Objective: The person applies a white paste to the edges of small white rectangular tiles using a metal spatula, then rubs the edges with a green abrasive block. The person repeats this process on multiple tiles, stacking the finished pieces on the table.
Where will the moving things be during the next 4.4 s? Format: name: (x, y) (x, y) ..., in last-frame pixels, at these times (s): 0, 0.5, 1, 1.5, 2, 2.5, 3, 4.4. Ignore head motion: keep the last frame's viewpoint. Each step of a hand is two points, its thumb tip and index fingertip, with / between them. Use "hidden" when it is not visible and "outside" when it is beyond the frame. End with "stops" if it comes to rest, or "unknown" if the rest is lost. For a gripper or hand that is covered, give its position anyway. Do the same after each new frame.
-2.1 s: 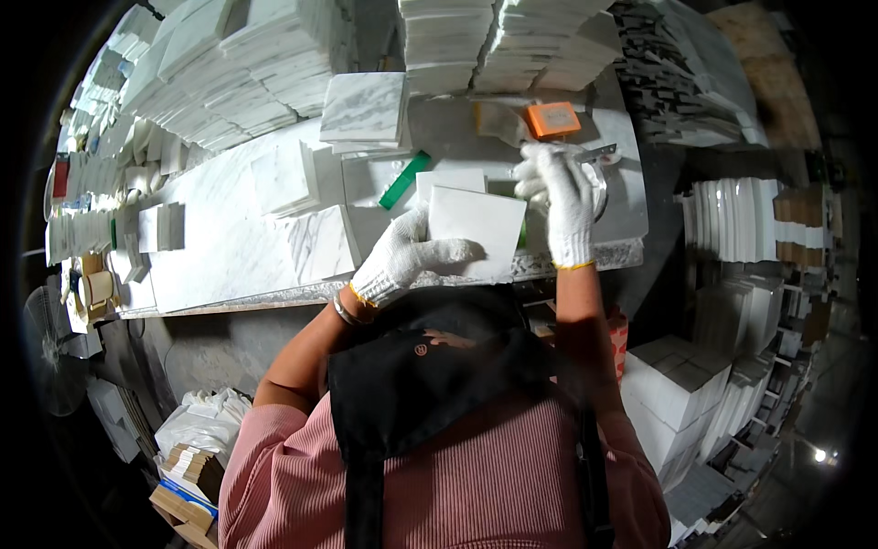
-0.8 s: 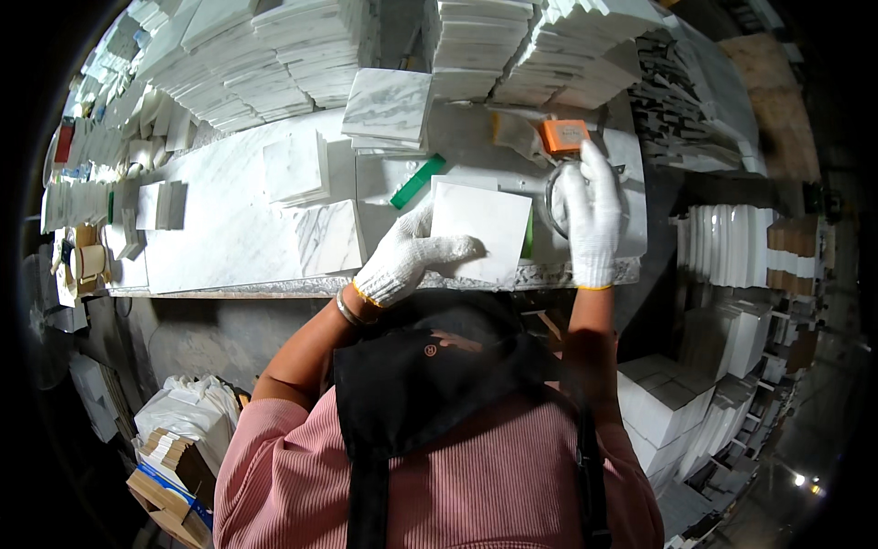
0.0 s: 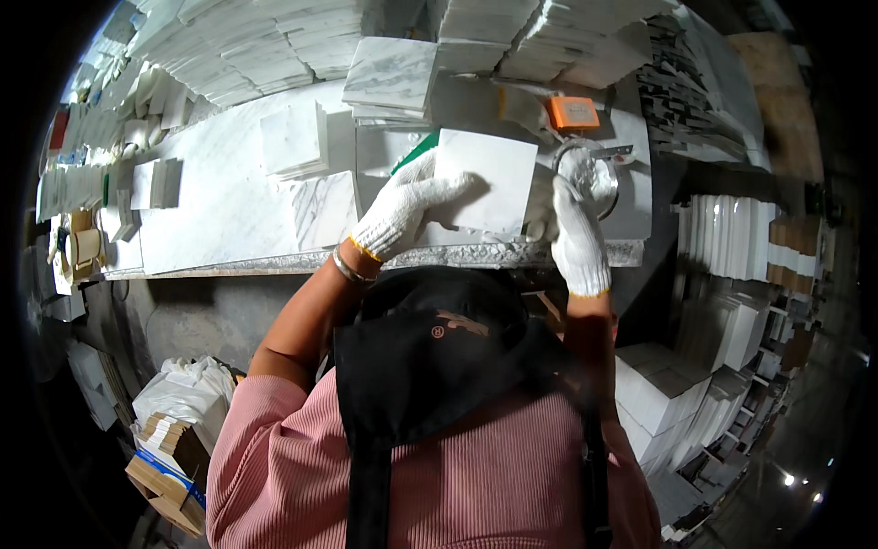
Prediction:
white square marble tile: (484, 183) (510, 180) (518, 175) (486, 175) (471, 196) (478, 198) (509, 197) (539, 189)
left hand: (462, 175)/(472, 158) (443, 124)/(483, 139) (465, 156)/(485, 159) (464, 185)/(474, 168) (463, 198)/(472, 178) (461, 197)/(471, 179) (483, 204)/(497, 191) (531, 191)/(536, 189)
right hand: (550, 200)/(538, 183) (555, 187)/(563, 158) (566, 183)/(569, 159) (517, 203)/(508, 193) (466, 133)/(479, 100) (518, 180)/(512, 165) (556, 197)/(549, 187) (607, 213)/(607, 206)

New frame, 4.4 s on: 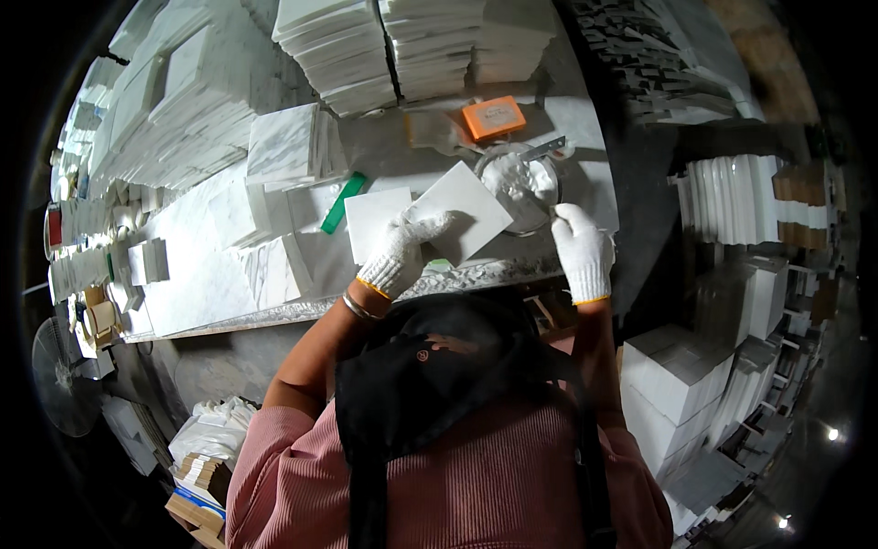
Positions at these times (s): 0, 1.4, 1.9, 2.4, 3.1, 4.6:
white square marble tile: (458, 214) (473, 203) (479, 207) (486, 217) (487, 222) (478, 217)
thin metal spatula blade: (546, 209) (546, 204) (545, 205) (545, 197) (539, 196) (530, 188)
left hand: (446, 219)/(460, 213) (464, 204)/(474, 200) (475, 200)/(488, 205) (479, 215)/(491, 215) (479, 220)/(489, 214) (466, 217)/(473, 208)
right hand: (557, 217)/(558, 208) (569, 219)/(563, 205) (569, 223)/(564, 206) (569, 216)/(565, 197) (561, 215)/(558, 194) (560, 205)/(552, 189)

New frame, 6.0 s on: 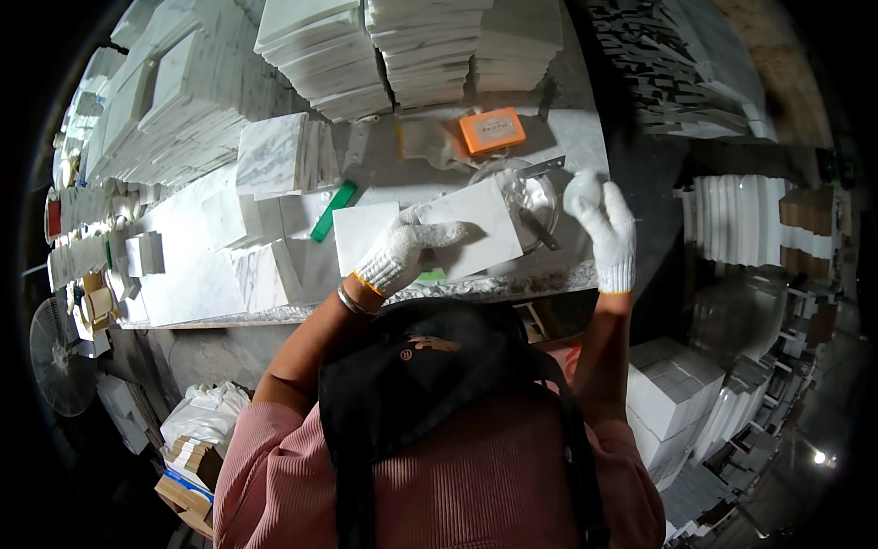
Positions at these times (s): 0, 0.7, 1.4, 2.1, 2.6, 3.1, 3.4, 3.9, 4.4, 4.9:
white square marble tile: (471, 229) (470, 230) (470, 230) (468, 231) (464, 230) (464, 234) (461, 234) (462, 238) (465, 234) (435, 236)
thin metal spatula blade: (539, 229) (539, 229) (539, 229) (539, 229) (539, 229) (539, 229) (540, 217) (526, 223) (535, 212) (538, 234)
small white squeeze bottle: (582, 195) (549, 213) (549, 213) (589, 204) (574, 176) stops
left hand: (456, 230)/(468, 225) (457, 231)/(467, 227) (459, 233)/(472, 228) (454, 231)/(466, 228) (446, 228)/(455, 215) (452, 235)/(462, 225) (453, 233)/(461, 222) (457, 240)/(463, 230) (474, 229)/(471, 204) (422, 232)/(425, 203)
right hand: (578, 200)/(583, 185) (545, 225)/(545, 197) (546, 225)/(546, 197) (590, 210)/(589, 191) (561, 180)/(572, 170) (540, 240)/(553, 220) (551, 227)/(553, 216) (544, 233)/(540, 224) (550, 231)/(550, 217) (550, 252)/(551, 238)

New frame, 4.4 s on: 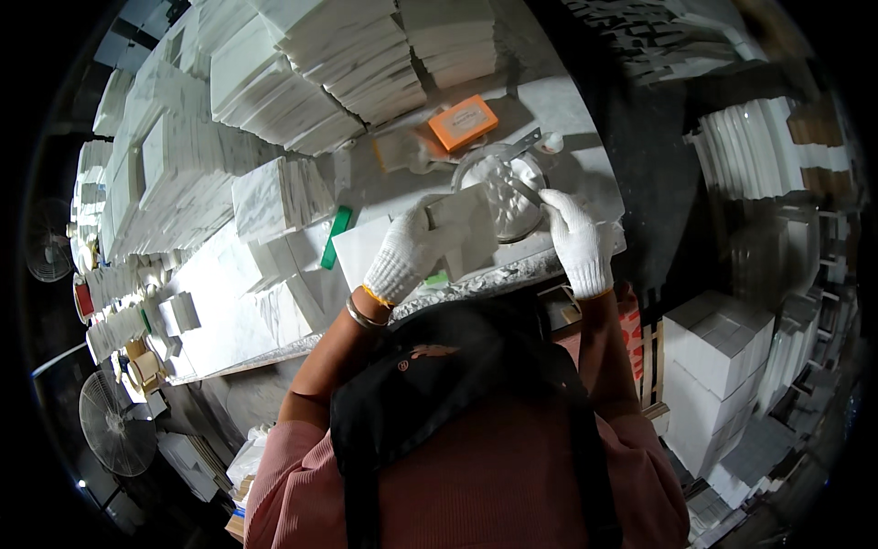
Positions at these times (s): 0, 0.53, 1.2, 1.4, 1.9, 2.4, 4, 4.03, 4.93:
white square marble tile: (457, 232) (429, 241) (384, 261) stops
thin metal spatula blade: (528, 192) (538, 213) (431, 220) (419, 216) (414, 221) (412, 219) (483, 269) (489, 266) (422, 226)
left hand: (461, 225)/(457, 201) (415, 240)/(414, 211) (386, 278)/(351, 226) (399, 295)/(370, 238) (399, 290)/(369, 241) (399, 288)/(369, 239) (439, 279)/(419, 227) (436, 284)/(420, 238) (397, 297)/(371, 259)
right hand: (548, 208)/(546, 194) (555, 229)/(552, 214) (450, 230)/(440, 214) (441, 222)/(429, 207) (434, 223)/(420, 210) (436, 226)/(424, 213) (492, 302)/(500, 265) (495, 299)/(501, 263) (441, 236)/(432, 219)

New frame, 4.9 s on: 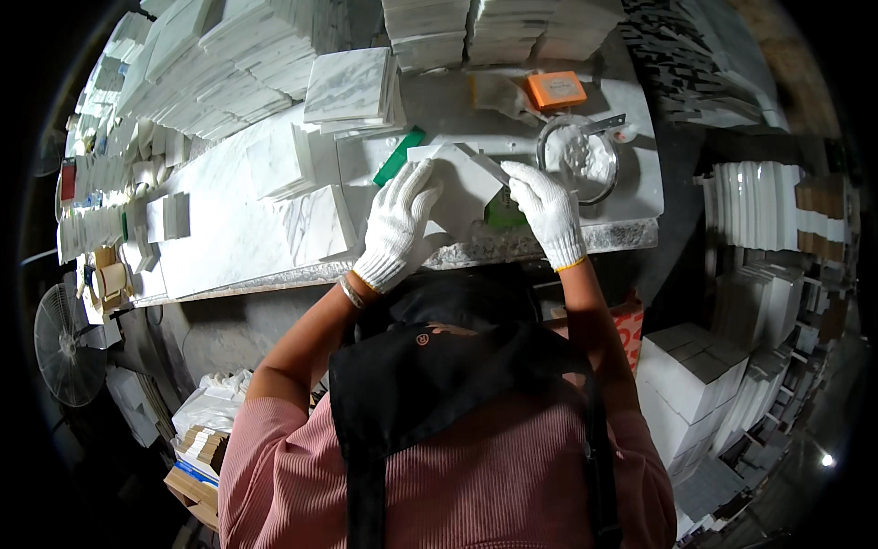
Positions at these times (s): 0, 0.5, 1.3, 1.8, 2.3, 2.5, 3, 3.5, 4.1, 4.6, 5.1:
white square marble tile: (457, 191) (455, 191) (455, 190) (456, 189) (454, 186) (454, 190) (447, 191) (477, 194) (509, 169) (513, 161) (524, 162)
thin metal spatula blade: (494, 170) (475, 164) (467, 196) (526, 196) (552, 185) (537, 189) (492, 171) (540, 149) (599, 179) (598, 166) (597, 164)
left hand: (446, 237)/(437, 186) (443, 234)/(437, 188) (442, 231)/(438, 183) (450, 231)/(463, 182) (446, 233)/(438, 166) (428, 234)/(409, 174) (428, 207)/(411, 161) (475, 185)/(486, 169) (501, 161)/(515, 158) (500, 154)/(512, 148) (510, 158)/(521, 152)
right hand: (514, 183)/(508, 165) (500, 173)/(490, 158) (490, 217)/(484, 204) (540, 217)/(537, 198) (565, 208)/(563, 189) (546, 213)/(541, 200) (483, 187)/(490, 196) (519, 175)/(520, 181) (602, 199)/(603, 188) (604, 182)/(602, 173) (604, 179)/(600, 168)

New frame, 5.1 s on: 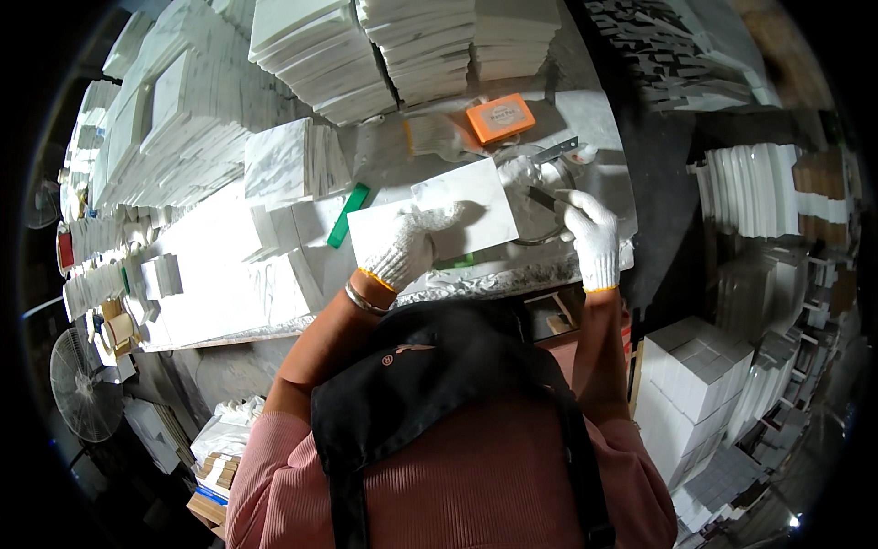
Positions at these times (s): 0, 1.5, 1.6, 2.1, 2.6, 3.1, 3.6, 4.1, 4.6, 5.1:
white square marble tile: (465, 209) (480, 219) (480, 219) (479, 219) (480, 224) (466, 217) stops
thin metal spatula blade: (545, 200) (544, 228) (543, 225) (545, 229) (543, 218) (551, 209) (554, 219) hidden hidden hidden
small white squeeze bottle: (583, 154) (583, 154) (583, 154) (583, 154) (583, 154) (583, 154) (591, 156) (575, 220) (557, 236) (557, 236)
left hand: (449, 208)/(464, 197) (472, 216)/(486, 207) (470, 218)/(485, 210) (470, 217)/(482, 206) (470, 218)/(488, 207) (442, 216)/(461, 203) stops
right hand: (564, 206)/(560, 193) (566, 234)/(566, 216) (564, 232)/(566, 213) (571, 234)/(571, 216) (568, 220)/(567, 204) (563, 217)/(561, 203) (578, 160)/(590, 152) (572, 230)/(581, 202) (551, 248)/(555, 221) (551, 249)/(554, 223)

